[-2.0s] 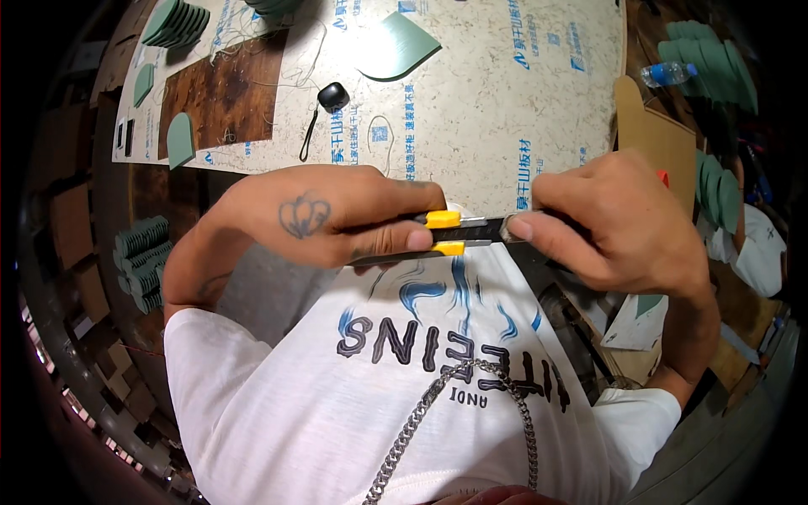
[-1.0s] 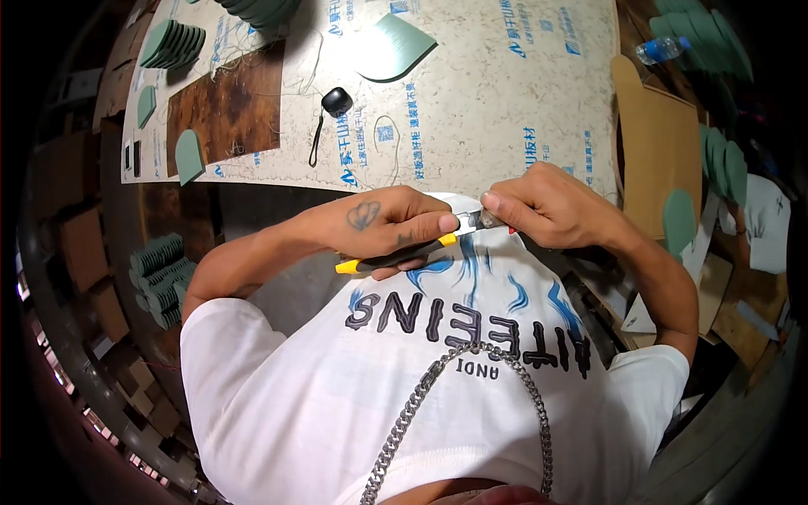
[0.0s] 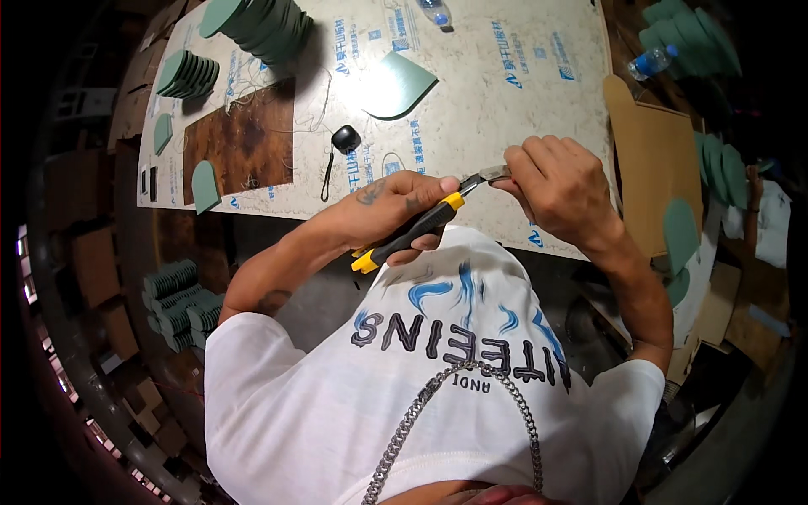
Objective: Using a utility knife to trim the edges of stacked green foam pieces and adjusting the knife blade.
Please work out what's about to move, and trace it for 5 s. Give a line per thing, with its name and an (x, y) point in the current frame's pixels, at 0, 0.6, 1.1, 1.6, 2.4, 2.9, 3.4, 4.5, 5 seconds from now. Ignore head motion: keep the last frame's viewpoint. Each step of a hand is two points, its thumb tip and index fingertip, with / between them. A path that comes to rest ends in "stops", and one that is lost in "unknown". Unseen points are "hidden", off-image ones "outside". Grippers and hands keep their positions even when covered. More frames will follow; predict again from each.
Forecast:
yellow and black utility knife: (419, 225) (423, 212) (453, 194) (488, 171) (596, 263) (593, 261) (624, 200) (580, 265) (554, 313)
red-handled knife: (515, 175) (586, 119) (533, 157) (590, 191) (555, 192) (555, 119) (520, 89) (478, 148) (478, 148)
left hand: (454, 176)/(434, 229) (450, 160)/(437, 215) (468, 164)/(467, 203) (496, 152)/(501, 149) (530, 196)/(541, 168) (537, 136)/(540, 121) (509, 116)/(501, 94) (484, 189)/(484, 180) (548, 299)/(578, 284)
right hand: (494, 184)/(523, 169) (555, 119)/(580, 106) (525, 156)/(533, 150) (488, 190)/(483, 175) (605, 261)/(591, 262) (598, 259)/(585, 261) (626, 201)/(614, 202) (577, 264)/(574, 266) (545, 301)/(550, 303)

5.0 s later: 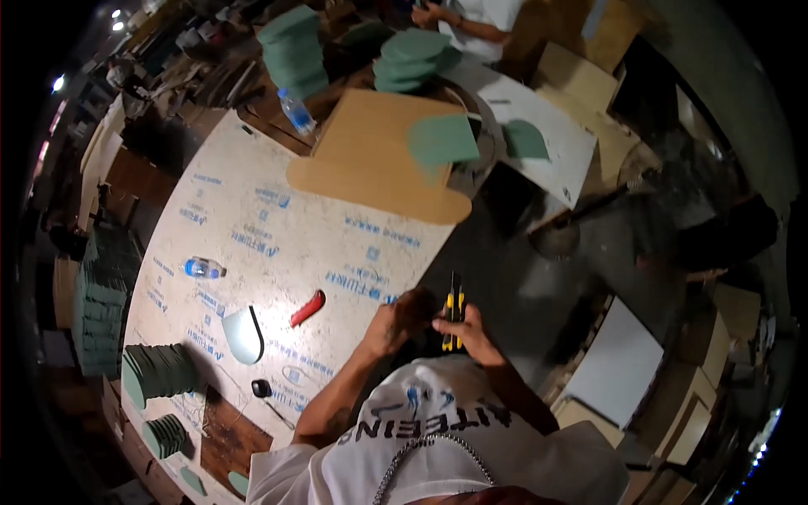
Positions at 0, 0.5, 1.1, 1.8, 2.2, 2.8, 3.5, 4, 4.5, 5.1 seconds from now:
yellow and black utility knife: (453, 316) (542, 232) (517, 251) outside (394, 497) (303, 489) (287, 498) (287, 493) outside outside
green arch-shaped foam piece: (240, 484) (240, 484) (240, 484) (240, 484) (240, 484) (240, 484) (258, 483) (258, 484) (263, 489) (248, 490)
left hand: (424, 324)/(424, 290) (434, 292)/(431, 269) (478, 321)/(460, 314) outside/(474, 502) outside outside (253, 476)/(238, 465) (253, 474)/(244, 464) (255, 478)/(250, 469) (243, 488)/(243, 484)
right hand: (435, 322)/(442, 316) (531, 224)/(536, 227) (514, 239)/(510, 243) outside (380, 498)/(397, 496) (294, 486)/(305, 491) (277, 499)/(282, 495) (279, 497)/(288, 495) (280, 503)/outside outside

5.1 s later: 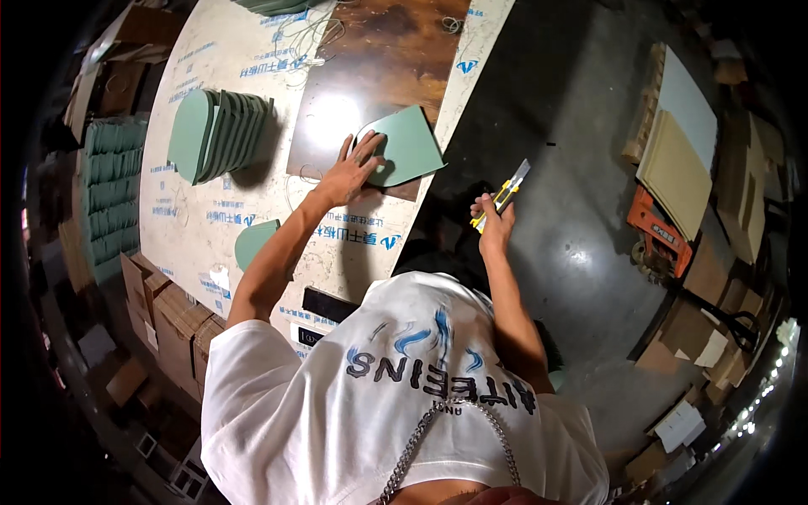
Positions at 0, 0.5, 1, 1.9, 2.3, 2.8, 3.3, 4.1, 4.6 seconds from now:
yellow and black utility knife: (501, 197) (472, 199) (465, 210) (473, 225) (473, 180) (474, 148) (482, 183) (456, 155) (466, 158)
green arch-shaped foam piece: (401, 146) (410, 163) (409, 165) (406, 164) (414, 197) (424, 135) (396, 124) (403, 129) (406, 131)
left hand: (377, 179)/(383, 157) (428, 143)/(418, 124) (428, 144)/(418, 126) (423, 144)/(410, 128) (422, 154)/(400, 152) (394, 152)/(413, 133) (380, 117)/(357, 95) (377, 98)/(364, 90) (373, 97)/(360, 96)
right hand: (484, 194)/(489, 195) (472, 209)/(479, 198) (465, 225)/(475, 226) (459, 221)/(466, 215) (453, 186)/(458, 182) (454, 154)/(461, 143) (484, 185)/(476, 183) (466, 173)/(462, 150) (472, 180)/(467, 152)

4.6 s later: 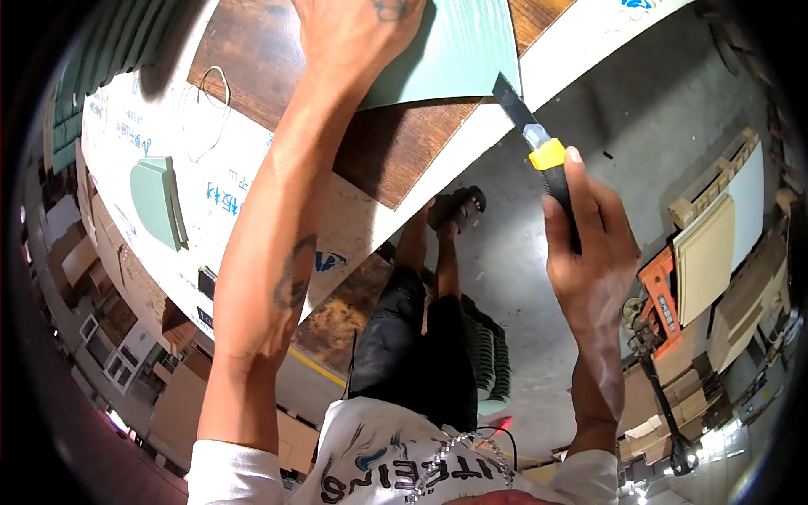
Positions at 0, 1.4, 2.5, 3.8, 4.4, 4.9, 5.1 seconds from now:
yellow and black utility knife: (549, 162) (539, 26) outside outside outside outside outside
green arch-shaped foam piece: (444, 44) (434, 28) (404, 13) outside outside outside outside
left hand: outside outside outside outside outside/(304, 10) (358, 1)/outside outside
right hand: (535, 207)/(563, 155) (553, 57)/(554, 12) (563, 22)/outside outside outside outside outside

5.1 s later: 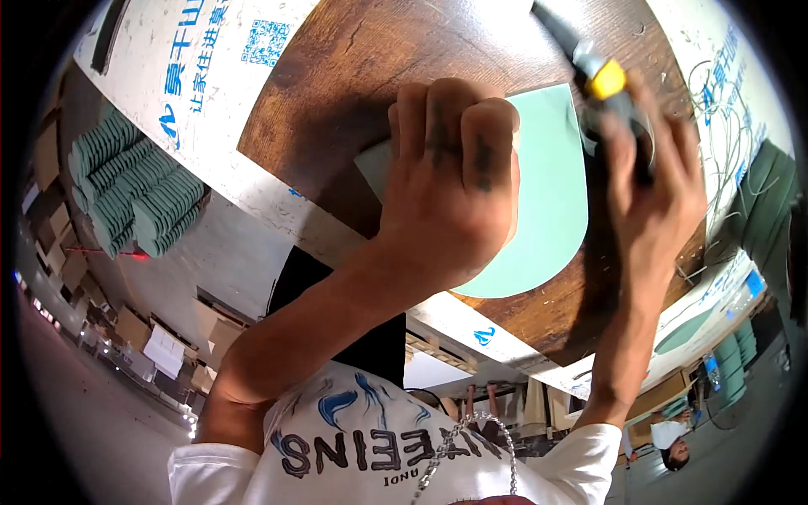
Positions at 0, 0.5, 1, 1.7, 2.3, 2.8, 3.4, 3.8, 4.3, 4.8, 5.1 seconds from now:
yellow and black utility knife: (607, 85) (499, 367) (456, 368) (523, 365) (481, 323) (482, 313) (489, 315) (552, 298) (542, 301) (590, 281) (625, 259)
green arch-shaped foam piece: (499, 187) (506, 245) (496, 298) (549, 277) (576, 246) (562, 244) (558, 245) (567, 243) (568, 227) (579, 224) (579, 225)
left hand: (494, 135)/(500, 123) (431, 313)/(491, 241) (428, 330)/(519, 293) (525, 244)/(529, 196) (617, 248)/(656, 220) (615, 223)/(651, 208) (611, 208)/(632, 207) (611, 205)/(628, 205) (615, 207)/(648, 160) (616, 187)/(633, 154) (622, 181)/(642, 154)
right hand: (604, 129)/(631, 82) (482, 356)/(478, 343) (460, 357)/(450, 331) (503, 378)/(508, 350) (450, 328)/(494, 341) (449, 319)/(495, 332) (461, 323)/(504, 330) (522, 305)/(569, 316) (517, 313)/(560, 316) (570, 296)/(610, 296) (606, 276)/(642, 272)

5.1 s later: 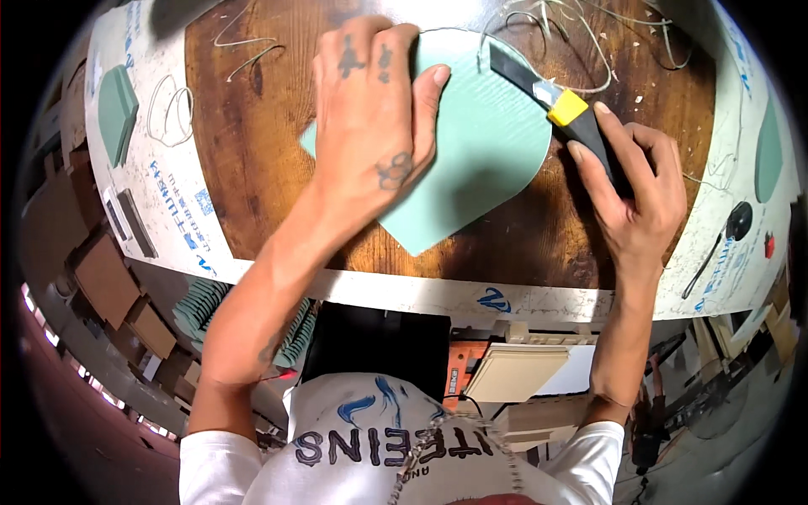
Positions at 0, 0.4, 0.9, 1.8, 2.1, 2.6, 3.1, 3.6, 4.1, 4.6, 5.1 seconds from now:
yellow and black utility knife: (569, 114) (551, 227) (565, 183) (551, 168) (547, 93) (637, 79) (541, 334) (518, 377) outside outside outside
green arch-shaped foam piece: (439, 136) (431, 129) (429, 124) (420, 109) (411, 105) (425, 110) (515, 261) (475, 316) outside outside outside
left hand: (430, 61)/(408, 26) (437, 77)/(421, 28) (437, 90)/(420, 43) (381, 67)/(341, 27) (377, 61)/(337, 27) (403, 64)/(391, 16) (472, 256)/(471, 180) (425, 306)/(417, 293) outside outside unknown
right hand: (574, 152)/(601, 108) (537, 260)/(574, 230) (557, 215)/(590, 174) (557, 201)/(584, 160) (557, 121)/(569, 67) (602, 118)/(619, 88) (495, 318)/(500, 316) (487, 373)/(491, 351) outside outside outside

